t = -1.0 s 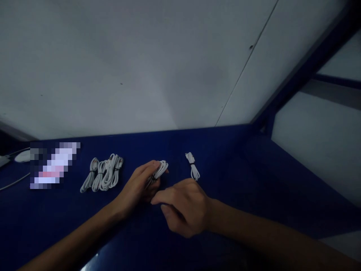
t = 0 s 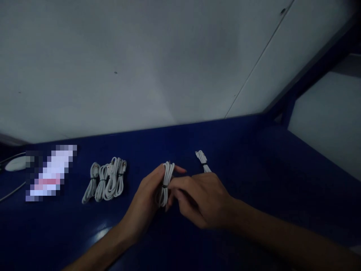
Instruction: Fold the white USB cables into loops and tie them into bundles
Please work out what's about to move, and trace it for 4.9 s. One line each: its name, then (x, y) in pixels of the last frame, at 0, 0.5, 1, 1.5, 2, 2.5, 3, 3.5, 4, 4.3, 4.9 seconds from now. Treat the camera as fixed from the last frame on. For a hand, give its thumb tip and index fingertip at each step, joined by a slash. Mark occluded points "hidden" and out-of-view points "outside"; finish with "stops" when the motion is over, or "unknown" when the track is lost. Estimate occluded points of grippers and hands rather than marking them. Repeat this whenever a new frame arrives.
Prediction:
white USB cable: (166, 184) (175, 179) (171, 187) (171, 190) (172, 190) (172, 189) (171, 186) (167, 188) (170, 183) (163, 185) (165, 182)
black twist tie: (165, 187) (167, 188) (169, 190) (171, 191) (172, 192) (172, 190) (171, 184) (168, 189) hidden hidden hidden
left hand: (169, 164)/(184, 174) (168, 165)/(193, 165) (163, 171)/(188, 170) (164, 169)/(188, 170) (166, 168)/(190, 172) (170, 169)/(189, 169) (165, 167)/(187, 171) (155, 165)/(180, 168) (176, 180)/(188, 196) (166, 192)/(176, 182) (172, 193)/(174, 182)
right hand: (179, 192)/(168, 192) (176, 184)/(180, 189) (174, 191)/(180, 199) (177, 190)/(174, 197) (178, 191)/(176, 198) (178, 190)/(176, 194) (179, 182)/(178, 186) (178, 190)/(174, 191) (173, 190)/(181, 193) (165, 194)/(167, 195) (170, 191)/(171, 191)

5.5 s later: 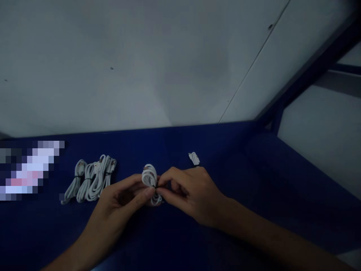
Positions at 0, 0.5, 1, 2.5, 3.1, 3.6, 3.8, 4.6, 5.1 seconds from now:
black twist tie: (156, 187) (156, 187) (154, 185) (155, 186) (157, 191) (154, 189) (155, 189) (160, 194) (156, 183)
left hand: (160, 192)/(163, 184) (160, 191)/(167, 185) (158, 196)/(164, 188) (153, 186)/(158, 173) (159, 197)/(159, 183) (156, 192)/(150, 189) (158, 196)/(151, 192) (159, 195)/(160, 187) (153, 198)/(150, 190)
right hand: (157, 192)/(161, 190) (160, 193)/(161, 190) (158, 189)/(158, 185) (165, 195)/(167, 194) (156, 187)/(163, 198) (158, 191)/(162, 202) (162, 196)/(166, 205) (161, 184)/(171, 196) (161, 187)/(161, 187)

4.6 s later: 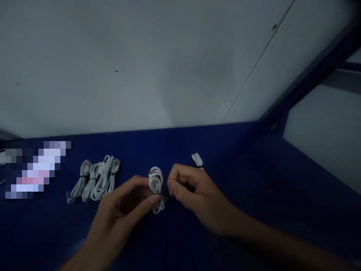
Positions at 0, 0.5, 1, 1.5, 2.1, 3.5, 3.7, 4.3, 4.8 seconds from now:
white USB cable: (156, 188) (151, 184) (150, 183) (154, 188) (154, 188) (131, 195) (129, 195) (127, 193) (125, 194)
black twist tie: (163, 194) (159, 184) (157, 191) (158, 189) (160, 185) (159, 190) (156, 190) stops
left hand: (162, 196)/(163, 187) (156, 199)/(153, 191) (157, 195)/(153, 190) (156, 200)/(153, 193) (159, 198)/(159, 189) (156, 192)/(155, 204) (155, 189)/(153, 212) (150, 189)/(145, 216) (150, 190)/(143, 216)
right hand: (164, 185)/(174, 197) (164, 188)/(164, 188) (161, 199)/(162, 198) (164, 193)/(163, 194) (161, 186)/(162, 191) (164, 186)/(168, 196) (162, 194)/(163, 198) (159, 189)/(162, 205) (163, 190)/(170, 217)

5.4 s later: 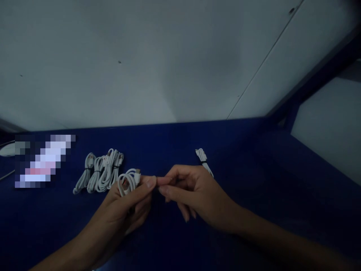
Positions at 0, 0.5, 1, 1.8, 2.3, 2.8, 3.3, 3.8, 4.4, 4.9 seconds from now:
white USB cable: (129, 184) (129, 180) (129, 179) (132, 182) (136, 186) (134, 189) (135, 190) (128, 183) stops
black twist tie: (157, 186) (156, 194) (155, 191) (156, 189) (157, 194) (159, 192) (158, 193) hidden hidden hidden
left hand: (155, 177)/(158, 193) (153, 177)/(144, 200) (152, 179)/(139, 202) (155, 181)/(136, 205) (157, 185)/(137, 211) (158, 183)/(149, 205) (158, 186)/(143, 205) (150, 174)/(156, 182) stops
right hand: (158, 194)/(160, 192) (163, 197)/(155, 208) (174, 191)/(164, 204) (164, 195)/(159, 197) (158, 199)/(161, 197) (160, 194)/(175, 212) (161, 195)/(170, 211) (172, 177)/(181, 192) (179, 173)/(186, 185) (179, 171)/(186, 181)

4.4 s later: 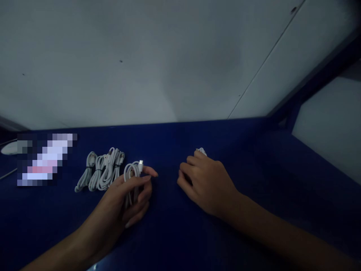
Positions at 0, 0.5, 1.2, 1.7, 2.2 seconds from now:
white USB cable: (133, 181) (133, 180) (149, 192) (158, 188) (151, 182)
left hand: (150, 174)/(156, 178) (150, 174)/(157, 178) (151, 173)/(169, 173) (164, 180)/(172, 169) (154, 168)/(161, 165)
right hand: (180, 172)/(187, 183) (181, 170)/(187, 180) (183, 160)/(185, 167) (174, 170)/(171, 180) (173, 168)/(176, 182)

